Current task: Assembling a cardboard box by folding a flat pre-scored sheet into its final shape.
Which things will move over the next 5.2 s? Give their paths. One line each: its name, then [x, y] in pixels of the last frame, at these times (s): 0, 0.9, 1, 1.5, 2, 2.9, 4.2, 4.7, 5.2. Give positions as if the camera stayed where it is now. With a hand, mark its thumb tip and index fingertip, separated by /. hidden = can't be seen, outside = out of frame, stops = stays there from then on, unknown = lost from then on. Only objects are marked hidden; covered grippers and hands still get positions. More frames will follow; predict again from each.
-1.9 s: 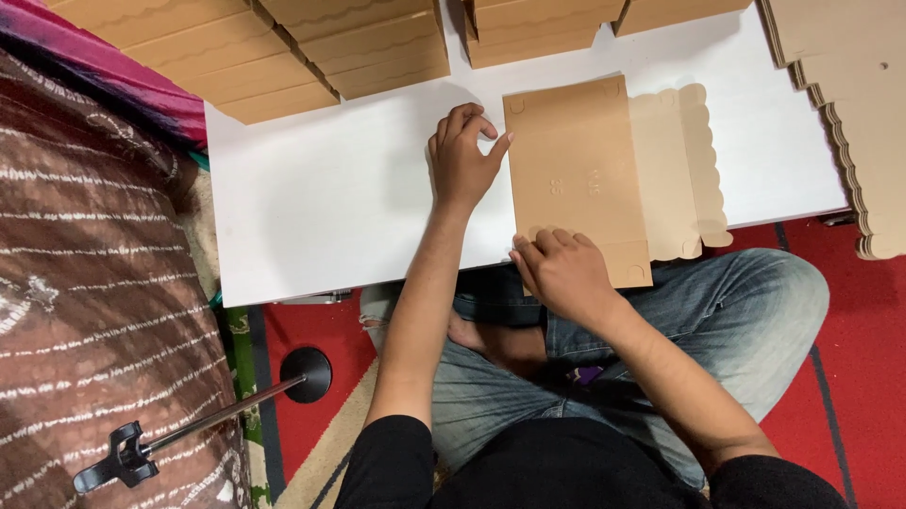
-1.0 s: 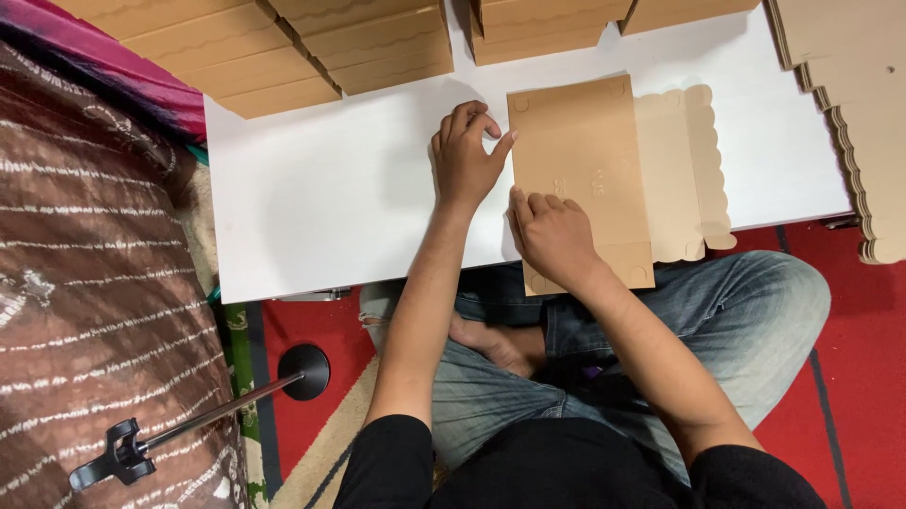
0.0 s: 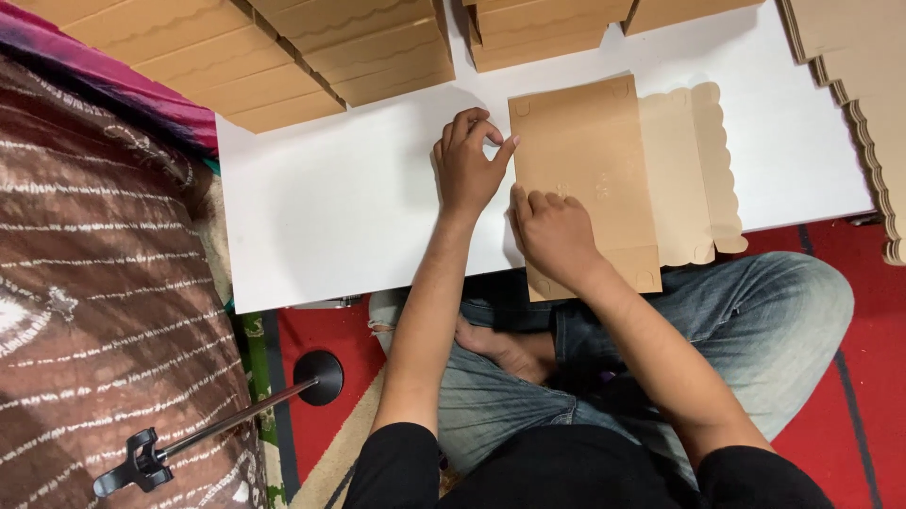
flat brown cardboard box blank with scalloped flap: [619, 185] [616, 162] [618, 163] [601, 187] [553, 205] stops
left hand: [515, 140]/[497, 148] [516, 143]/[503, 147] [517, 143]/[504, 146] [506, 152]/[512, 151] [568, 129]/[559, 120] [574, 132]/[568, 108] [576, 133]/[544, 128] [577, 134]/[549, 127] [575, 133]/[551, 125]
right hand: [521, 220]/[518, 192] [609, 169]/[618, 147] [615, 152]/[623, 127] [603, 163]/[631, 137] [551, 180]/[573, 153] [565, 169]/[573, 149] [575, 182]/[579, 156] [581, 241]/[584, 216] [571, 196]/[578, 170]

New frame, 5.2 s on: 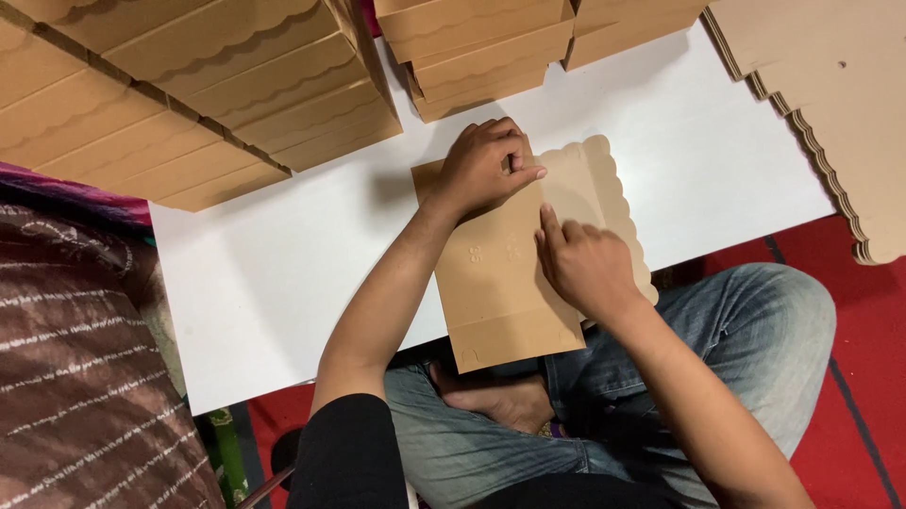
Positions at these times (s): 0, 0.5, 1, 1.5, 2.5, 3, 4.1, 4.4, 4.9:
flat brown cardboard box blank with scalloped flap: [527, 252] [528, 250] [527, 250] [527, 253] [527, 249] [521, 248] [506, 252] [508, 253] [487, 258]
left hand: [536, 174]/[511, 170] [535, 175]/[511, 169] [537, 176]/[512, 170] [539, 177]/[512, 171] [536, 174]/[511, 169] [527, 173]/[503, 169] [517, 170]/[497, 168] [516, 171]/[498, 170] [522, 153]/[488, 165]
right hand: [543, 240]/[546, 212] [554, 295]/[562, 272] [533, 213]/[539, 188] [548, 307]/[553, 278] [553, 321]/[555, 283] [604, 319]/[620, 270] [559, 291]/[566, 229] [554, 221]/[558, 176] [516, 219]/[529, 171]

